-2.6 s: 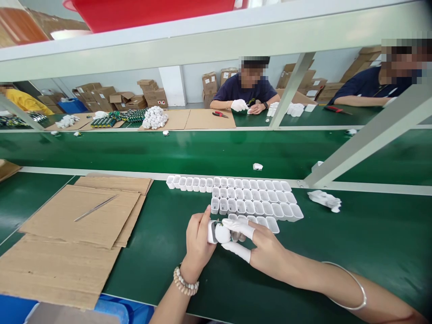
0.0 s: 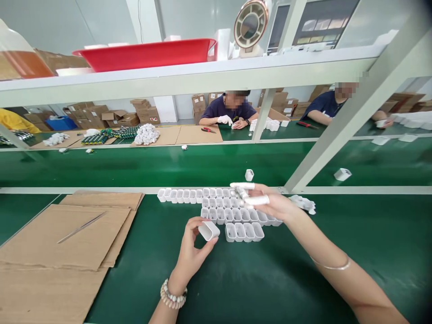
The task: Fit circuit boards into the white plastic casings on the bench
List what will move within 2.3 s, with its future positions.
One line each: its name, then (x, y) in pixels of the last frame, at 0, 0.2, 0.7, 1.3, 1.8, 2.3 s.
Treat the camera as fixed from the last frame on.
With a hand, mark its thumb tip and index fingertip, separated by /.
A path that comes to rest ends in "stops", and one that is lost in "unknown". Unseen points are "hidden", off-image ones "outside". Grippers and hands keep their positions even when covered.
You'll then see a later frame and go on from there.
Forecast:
white plastic casing: (209, 230) (199, 232) (202, 242) (202, 240) (202, 239) (198, 238)
circuit board with white cap: (241, 193) (232, 212) (215, 243) (213, 240) (211, 239) (207, 237)
left hand: (213, 238)/(206, 227) (209, 234)/(200, 222) (206, 240)/(203, 227) stops
right hand: (243, 198)/(233, 187) (235, 226)/(224, 202) (223, 252)/(211, 233) (221, 249)/(213, 234) (221, 247)/(213, 235) (217, 252)/(207, 233)

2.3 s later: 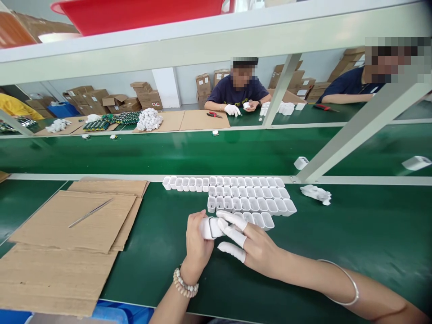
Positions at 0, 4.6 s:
right hand: (227, 243)/(217, 225) (234, 267)/(222, 259)

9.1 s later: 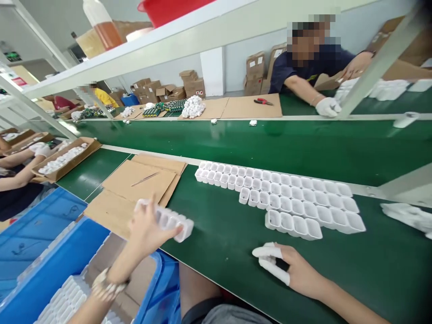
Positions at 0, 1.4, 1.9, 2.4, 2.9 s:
right hand: (263, 263)/(252, 256) (270, 274)/(256, 264) (364, 240)/(342, 217) (377, 203)/(363, 190) (371, 203)/(359, 190)

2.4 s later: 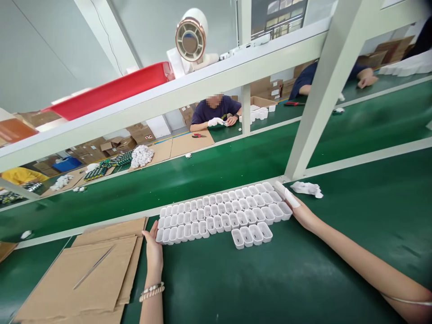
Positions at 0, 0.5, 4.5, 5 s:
right hand: (283, 191)/(275, 184) (280, 193)/(273, 185) (269, 260)/(259, 253) (277, 236)/(263, 216)

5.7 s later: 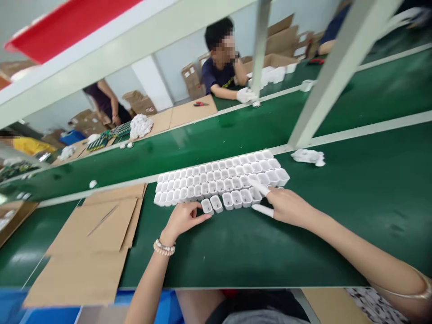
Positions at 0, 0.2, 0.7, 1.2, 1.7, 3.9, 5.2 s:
white plastic casing: (207, 207) (205, 206) (205, 204) (201, 210) (200, 210) (204, 220) (201, 216)
white plastic casing: (217, 204) (213, 204) (214, 203) (211, 210) (209, 209) (214, 218) (212, 215)
row of four white plastic casings: (242, 198) (236, 199) (236, 201) (234, 208) (233, 209) (238, 215) (235, 214)
left hand: (207, 216)/(201, 215) (209, 214)/(200, 212) (207, 212)/(201, 209) (207, 219)/(200, 207) (206, 216)/(204, 204) (213, 231)/(215, 215) (211, 226)/(209, 212)
right hand: (255, 203)/(249, 186) (251, 206)/(243, 185) (251, 209)/(242, 191) (248, 218)/(246, 207) (248, 216)/(239, 199) (248, 222)/(242, 208) (247, 223)/(240, 200)

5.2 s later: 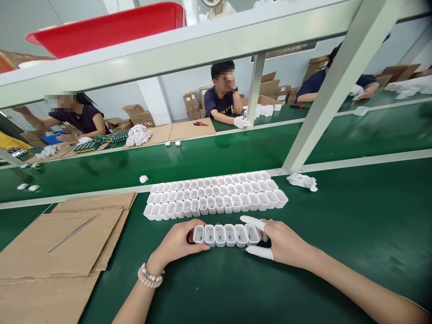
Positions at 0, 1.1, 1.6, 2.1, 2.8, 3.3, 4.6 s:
white plastic casing: (198, 234) (198, 235) (198, 232) (192, 230) (189, 190) (197, 180) (201, 170)
circuit board with white cap: (143, 178) (143, 178) (143, 178) (169, 172) (222, 177) (214, 191) (211, 174)
left hand: (210, 247)/(207, 231) (205, 257)/(199, 236) (206, 256)/(199, 236) (201, 249)/(191, 233) (204, 177)/(187, 176) (200, 171)/(203, 143) (195, 169)/(201, 143)

